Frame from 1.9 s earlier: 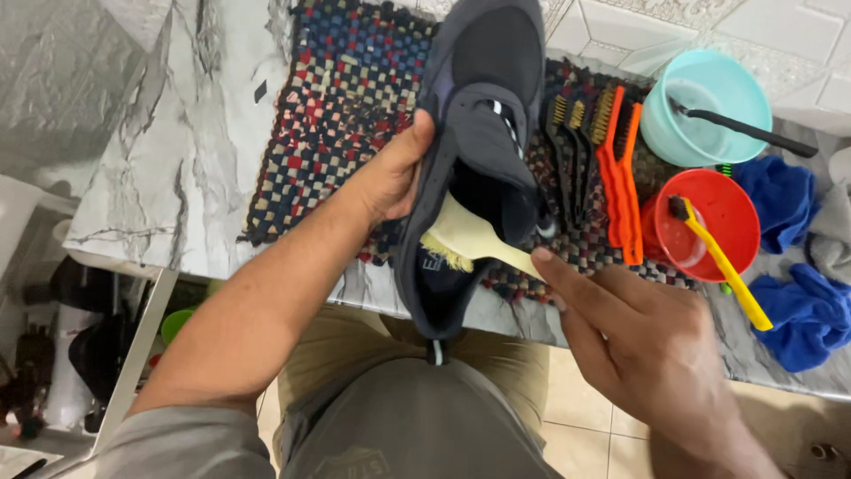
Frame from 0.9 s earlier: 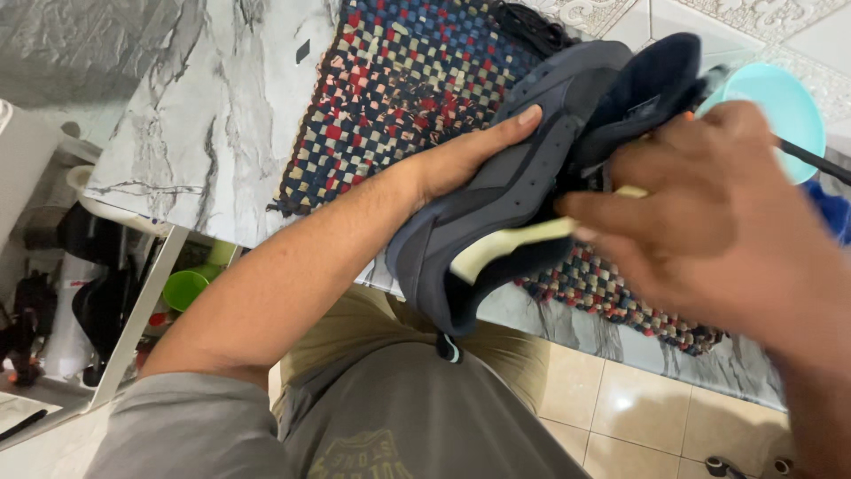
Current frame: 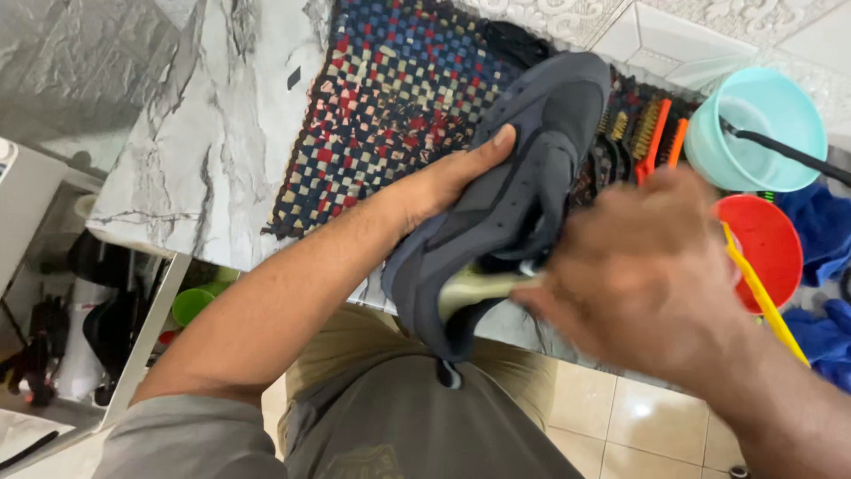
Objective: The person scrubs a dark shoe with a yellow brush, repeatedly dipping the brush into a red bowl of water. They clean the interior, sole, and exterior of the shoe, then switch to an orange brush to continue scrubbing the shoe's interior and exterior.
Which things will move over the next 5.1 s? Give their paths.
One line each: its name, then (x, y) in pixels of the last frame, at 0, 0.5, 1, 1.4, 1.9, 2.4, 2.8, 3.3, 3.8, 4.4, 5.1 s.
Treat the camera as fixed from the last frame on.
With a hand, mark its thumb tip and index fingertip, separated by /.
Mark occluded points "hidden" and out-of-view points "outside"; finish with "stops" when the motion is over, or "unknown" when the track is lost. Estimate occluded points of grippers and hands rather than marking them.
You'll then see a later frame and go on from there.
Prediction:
dark navy sneaker: (503, 200) (504, 200) (501, 199) (508, 200) (503, 200) (493, 187) (495, 192) (457, 153) (444, 148) (448, 143) (449, 144)
pale yellow scrub brush: (505, 283) (514, 273) (564, 218) (523, 280) (503, 260) (569, 169) (563, 175) (500, 159) (465, 113) (463, 100) (463, 168)
left hand: (505, 140)/(532, 189) (503, 133)/(538, 185) (502, 127)/(539, 178) (507, 133)/(548, 191) (504, 131)/(537, 177) (468, 110)/(448, 71) (567, 141)/(581, 130) (487, 21)/(450, 47) (474, 71)/(483, 64) (476, 45)/(478, 27) (467, 44)/(487, 43)
right hand: (514, 296)/(577, 291) (526, 279)/(600, 277) (555, 232)/(608, 221) (525, 291)/(582, 282) (583, 219)/(620, 244) (602, 177)/(644, 155) (650, 160)/(611, 167) (608, 239)/(542, 184) (512, 133)/(512, 155) (486, 158)/(475, 124) (485, 244)/(473, 200)

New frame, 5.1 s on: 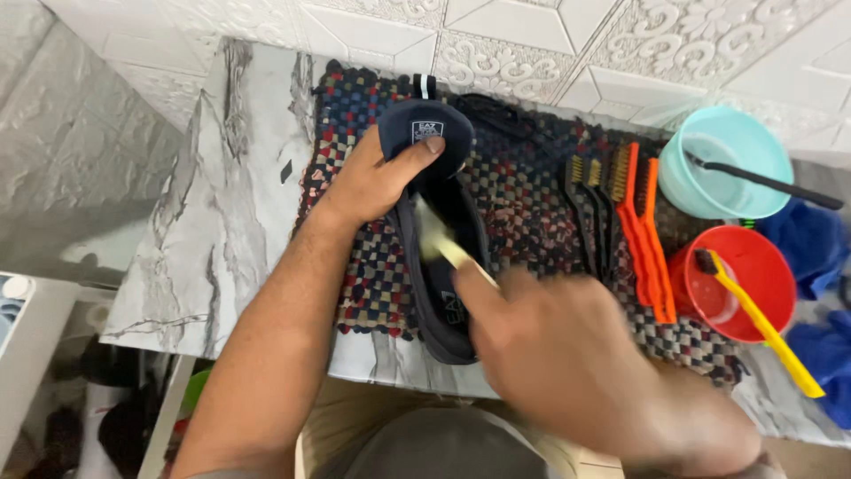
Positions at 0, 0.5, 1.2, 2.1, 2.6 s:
pale yellow scrub brush: (455, 253) (441, 188) (457, 210) (450, 198) (466, 255)
right hand: (484, 322)/(467, 281) (470, 235)/(463, 225) (480, 257)/(469, 224) (481, 244)/(464, 212) (525, 333)/(489, 279)

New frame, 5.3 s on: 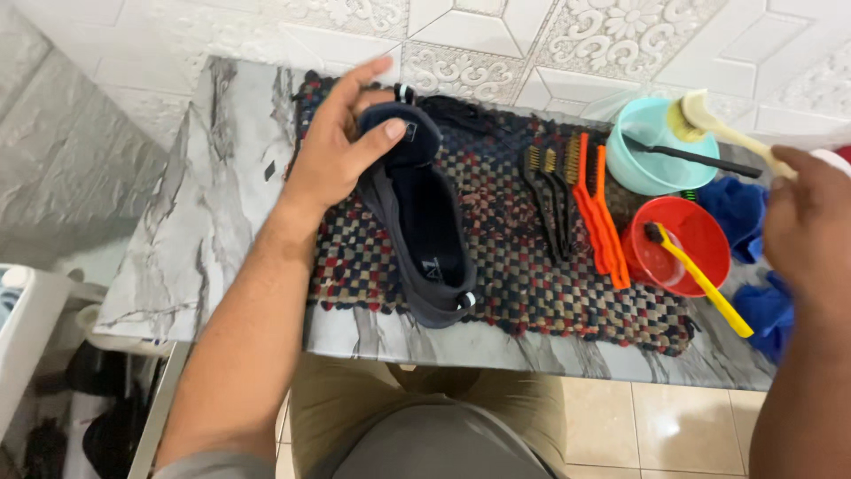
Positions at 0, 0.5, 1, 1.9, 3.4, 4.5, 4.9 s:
pale yellow scrub brush: (734, 137) (666, 160) (577, 191) (408, 161) (437, 232) (446, 203) (445, 204)
left hand: (402, 131)/(394, 71) (409, 131)/(424, 136) (403, 177)/(428, 147) (387, 172)/(409, 133) (393, 173)/(405, 133) (387, 169)/(420, 153) (384, 168)/(418, 149)

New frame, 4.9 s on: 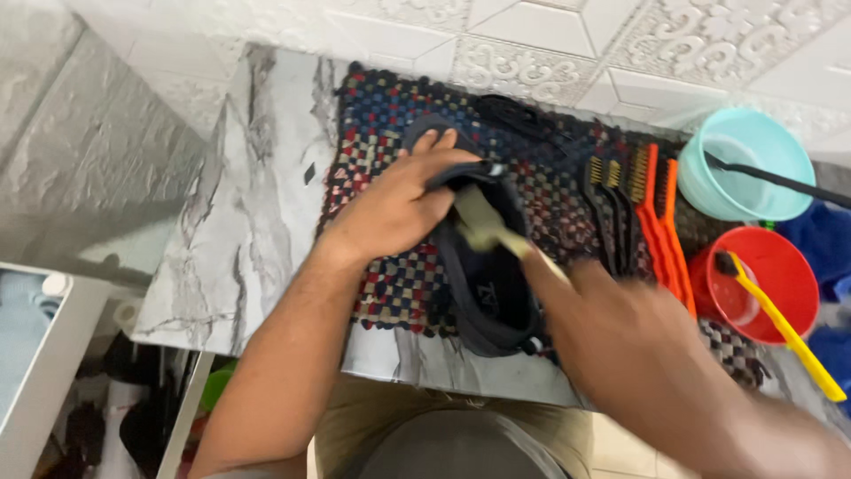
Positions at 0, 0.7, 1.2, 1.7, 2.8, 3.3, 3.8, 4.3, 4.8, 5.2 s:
dark navy sneaker: (476, 237) (476, 242) (490, 239) (479, 244) (484, 254) stops
pale yellow scrub brush: (512, 241) (492, 223) (527, 257) (526, 279) (511, 263) (512, 269) (502, 281) (527, 313) (534, 275) (538, 286)
left hand: (444, 195)/(482, 173) (443, 199)/(489, 174) (492, 208)/(496, 155) (483, 181)/(491, 153) (439, 230)/(435, 180) (430, 231)/(437, 184) (433, 226)/(437, 178) stops
right hand: (562, 321)/(531, 264) (546, 281)/(521, 242) (589, 318)/(547, 265) (622, 377)/(577, 298) (549, 351)/(533, 283) (562, 350)/(551, 289) (563, 377)/(551, 313) (611, 386)/(581, 329) (606, 349)/(585, 304) (617, 346)/(581, 292)

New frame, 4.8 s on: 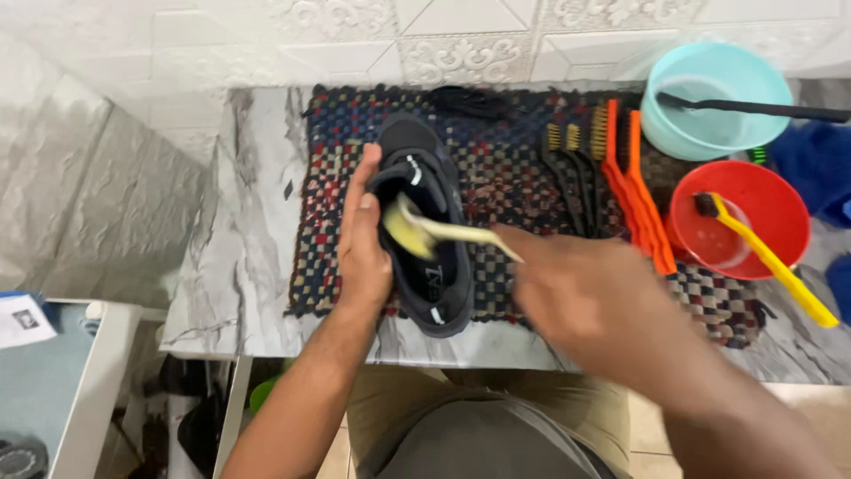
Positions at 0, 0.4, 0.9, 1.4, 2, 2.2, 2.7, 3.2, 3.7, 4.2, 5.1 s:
dark navy sneaker: (423, 224) (425, 223) (431, 225) (429, 220) (429, 219) (424, 220) (429, 218) (429, 216) (437, 216) stops
pale yellow scrub brush: (455, 232) (464, 241) (460, 252) (445, 228) (401, 230) (422, 215) (422, 222) (444, 228) (721, 77) (731, 109) (499, 232)
left hand: (369, 203)/(375, 162) (372, 203)/(376, 161) (419, 196)/(438, 153) (384, 138)/(393, 171) (451, 163)/(426, 175) (456, 160)/(418, 173) (453, 152)/(418, 173) (445, 154)/(410, 177) (432, 153)/(445, 151) (446, 172)/(452, 162) (449, 167)/(422, 174)
right hand: (529, 290)/(507, 252) (542, 287)/(508, 242) (532, 313)/(514, 249) (510, 277)/(492, 233) (428, 265)/(417, 245) (460, 252)/(423, 221) (473, 277)/(427, 230) (549, 288)/(457, 234) (786, 149)/(779, 113) (796, 130)/(782, 114) (617, 280)/(550, 234)

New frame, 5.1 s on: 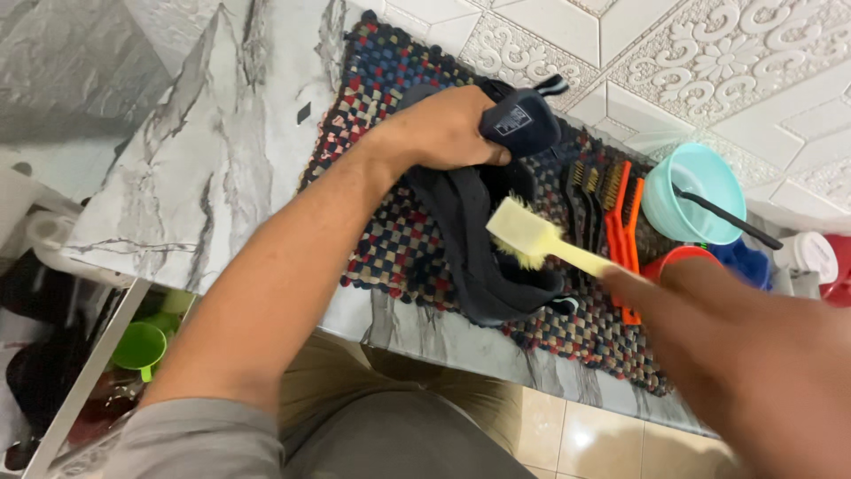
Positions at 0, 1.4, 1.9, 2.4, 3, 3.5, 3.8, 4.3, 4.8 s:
dark navy sneaker: (481, 206) (485, 213) (490, 213) (499, 207) (492, 204) (484, 206) (490, 205) (496, 202) (488, 199)
pale yellow scrub brush: (565, 251) (498, 198) (535, 241) (537, 229) (541, 125) (521, 169) (532, 173) (523, 165) (539, 163)
left hand: (509, 166)/(484, 163) (510, 162)/(475, 162) (522, 141)/(473, 152) (524, 113)/(490, 135) (481, 64)/(492, 78) (462, 65)/(509, 99) (467, 60)/(516, 92) (464, 61)/(502, 87) (459, 50)/(490, 85)
right hand: (675, 329)/(628, 270) (564, 258)/(528, 207) (598, 286)/(553, 250) (586, 267)/(549, 231) (582, 218)/(572, 166) (573, 217)/(552, 181) (587, 221)/(563, 183) (582, 226)/(562, 182) (573, 201)/(567, 207)

